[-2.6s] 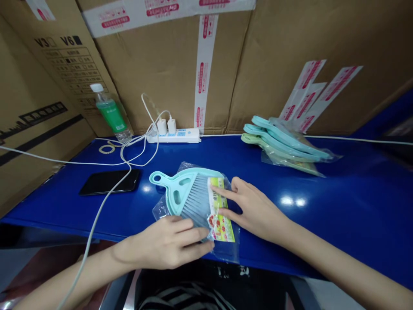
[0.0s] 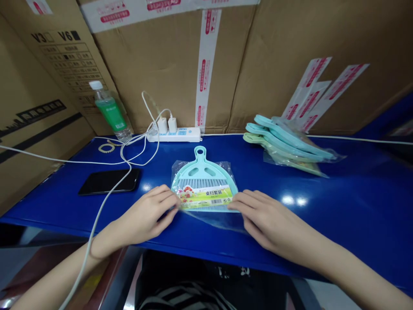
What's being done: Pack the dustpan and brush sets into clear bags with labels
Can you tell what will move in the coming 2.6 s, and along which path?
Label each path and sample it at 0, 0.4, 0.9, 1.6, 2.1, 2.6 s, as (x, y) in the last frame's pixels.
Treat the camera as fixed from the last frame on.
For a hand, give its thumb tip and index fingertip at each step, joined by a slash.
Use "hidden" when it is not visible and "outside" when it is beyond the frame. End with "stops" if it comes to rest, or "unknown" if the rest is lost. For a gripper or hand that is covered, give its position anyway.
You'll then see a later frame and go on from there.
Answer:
clear plastic bag: (205, 195) (204, 187) stops
left hand: (178, 210)/(182, 212) (182, 195)/(178, 203) (182, 190)/(181, 195) (184, 194)/(197, 191) (159, 193)/(178, 191) (171, 196)/(175, 195)
right hand: (245, 213)/(227, 215) (227, 212)/(230, 208) (228, 194)/(231, 185) (225, 194)/(205, 191) (242, 205)/(225, 195) (232, 200)/(229, 199)

